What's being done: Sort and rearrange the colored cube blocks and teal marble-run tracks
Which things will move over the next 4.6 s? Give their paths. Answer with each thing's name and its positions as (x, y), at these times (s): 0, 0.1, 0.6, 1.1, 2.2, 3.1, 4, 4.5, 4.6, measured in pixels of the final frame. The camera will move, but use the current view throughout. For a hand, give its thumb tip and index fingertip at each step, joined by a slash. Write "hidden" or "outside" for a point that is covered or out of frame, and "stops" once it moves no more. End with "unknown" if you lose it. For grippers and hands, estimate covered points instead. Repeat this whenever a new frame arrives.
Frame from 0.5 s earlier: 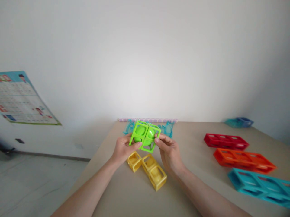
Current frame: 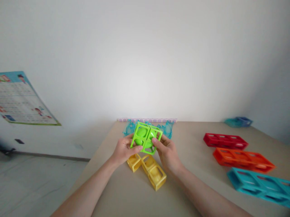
green three-cube block: (143, 138) (143, 138) (141, 142) (140, 142) (140, 142) (146, 139) (186, 118) (206, 124) (206, 124)
green single cube: (155, 135) (155, 135) (151, 136) (150, 136) (150, 135) (156, 132) (192, 114) (213, 119) (213, 120)
left hand: (142, 147)/(140, 151) (142, 147)/(138, 152) (142, 145)/(140, 150) (142, 144)/(141, 148) (141, 141)/(132, 128) (142, 143)/(133, 124) (144, 152)/(150, 144) (143, 151)/(148, 149) (141, 149)/(148, 148)
right hand: (153, 139)/(150, 133) (153, 139)/(151, 133) (149, 143)/(150, 133) (149, 143)/(150, 131) (149, 142)/(151, 130) (155, 138)/(154, 129) (178, 121)/(193, 112) (199, 126)/(219, 119) (199, 126)/(220, 119)

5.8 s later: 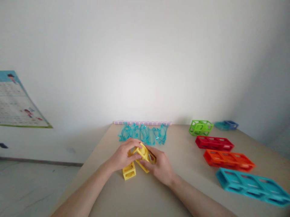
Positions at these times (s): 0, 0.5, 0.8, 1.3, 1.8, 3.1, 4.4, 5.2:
yellow two-cube block: (145, 157) (145, 152) (143, 153) (142, 148) (135, 142) (135, 142) (135, 144) (134, 147)
yellow single cube: (129, 172) (129, 172) (129, 172) (129, 172) (129, 172) (139, 158) (153, 141) (152, 149)
left hand: (141, 156)/(142, 150) (142, 168)/(142, 144) (142, 159)/(142, 145) (141, 154)/(140, 141) (136, 143)/(135, 136) (136, 141)/(136, 136) (134, 141)/(132, 139) (135, 145)/(135, 137)
right hand: (142, 160)/(142, 149) (149, 146)/(146, 146) (146, 148)/(143, 148) (145, 152)/(148, 141) (145, 152)/(147, 149) (140, 157)/(147, 155) (156, 143)/(155, 140) (152, 144)/(154, 144)

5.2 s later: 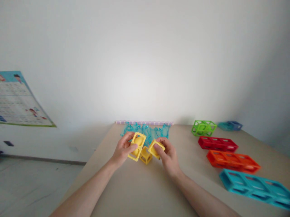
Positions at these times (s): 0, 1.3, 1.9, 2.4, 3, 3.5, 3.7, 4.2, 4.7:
yellow two-cube block: (137, 146) (139, 158) (137, 154) (131, 147) (131, 146) (132, 150) stops
yellow single cube: (156, 149) (153, 152) (149, 147) (139, 135) (139, 134) (142, 135) (141, 134) (142, 136) (142, 137)
yellow single cube: (145, 156) (145, 156) (145, 156) (147, 153) (151, 147) (145, 148) (144, 147) (148, 149) (154, 148)
left hand: (138, 145)/(138, 137) (146, 158)/(145, 145) (143, 152)/(142, 141) (134, 137)/(131, 135) (132, 135)/(134, 132) (136, 137)/(137, 135) (136, 137)/(135, 134) (138, 140)/(134, 134) (137, 140)/(134, 135)
right hand: (155, 144)/(156, 144) (147, 154)/(149, 147) (156, 147)/(152, 142) (144, 160)/(146, 150) (157, 148)/(151, 139) (151, 153)/(147, 149) (151, 151)/(148, 147) (148, 150)/(150, 140) (154, 144)/(152, 143)

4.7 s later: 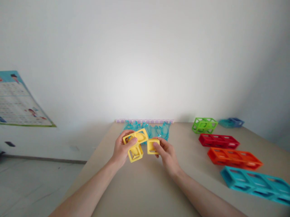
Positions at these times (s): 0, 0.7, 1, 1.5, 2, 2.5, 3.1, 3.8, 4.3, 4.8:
yellow two-cube block: (133, 148) (135, 151) (139, 145) (137, 145) (137, 146) (138, 146) (139, 146) (139, 145) (138, 146) (137, 151)
yellow single cube: (142, 136) (145, 139) (150, 136) (149, 137) (149, 140) (149, 140) (151, 140) (151, 140) (150, 140) (149, 143)
yellow single cube: (153, 146) (149, 153) (152, 151) (150, 151) (149, 154) (149, 154) (150, 154) (151, 154) (150, 154) (150, 158)
left hand: (137, 138)/(134, 133) (140, 143)/(138, 137) (143, 147)/(136, 129) (143, 147)/(137, 129) (144, 148)/(138, 130) (144, 149)/(138, 129) (143, 145)/(139, 129) (143, 145)/(138, 129) (144, 148)/(137, 128) (144, 153)/(142, 137)
right hand: (154, 143)/(152, 142) (148, 148)/(146, 146) (152, 144)/(150, 144) (150, 147)/(148, 143) (148, 148)/(147, 145) (150, 148)/(148, 146) (151, 147)/(147, 143) (150, 148)/(147, 144) (150, 148)/(147, 143) (149, 150)/(146, 142)

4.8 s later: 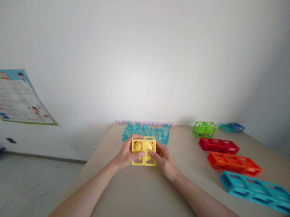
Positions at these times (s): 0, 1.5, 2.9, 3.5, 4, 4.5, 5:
yellow two-cube block: (138, 152) (180, 125) (180, 127) stops
yellow single cube: (150, 144) (190, 122) (188, 125) stops
yellow single cube: (150, 159) (188, 129) (188, 131) stops
pile of translucent teal tracks: (146, 132) (146, 132) (146, 132) (145, 134) (143, 134) (143, 133) (138, 132)
left hand: (145, 154)/(142, 139) (144, 151)/(139, 133) (147, 154)/(146, 159) (126, 135)/(124, 130) (125, 133)/(124, 129) (141, 143)/(142, 134) (137, 136)/(140, 134)
right hand: (150, 152)/(147, 144) (176, 128)/(190, 127) (171, 136)/(172, 142) (163, 134)/(169, 128) (157, 135)/(159, 130) (162, 131)/(159, 133) (149, 144)/(146, 144)

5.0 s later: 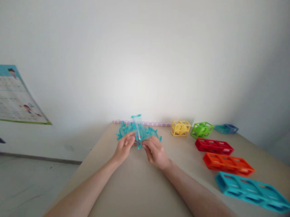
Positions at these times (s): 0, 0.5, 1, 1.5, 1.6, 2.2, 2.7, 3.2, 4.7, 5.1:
clear teal straight tube: (138, 131) (128, 137) (130, 140) (129, 138) (129, 138) (129, 138) (126, 136) (123, 135) (128, 139) (132, 141)
clear teal straight tube: hidden hidden (151, 136) (150, 133) (148, 134) (145, 135) (145, 136) (144, 139) (145, 133) (139, 139)
left hand: (134, 137)/(137, 134) (129, 135)/(129, 135) (133, 138)/(132, 139) (132, 137)/(132, 137) (132, 137)/(132, 137) (131, 137)/(133, 137) (129, 136)/(130, 134) (126, 135)/(128, 133) (132, 137)/(132, 136) (136, 140)/(135, 140)
right hand: (145, 145)/(143, 145) (146, 142)/(148, 138) (147, 142)/(147, 144) (150, 138)/(149, 140) (150, 138)/(149, 141) (149, 140)/(147, 134) (151, 140)/(148, 135) (149, 143)/(145, 139) (147, 145)/(147, 136) (143, 146)/(142, 144)

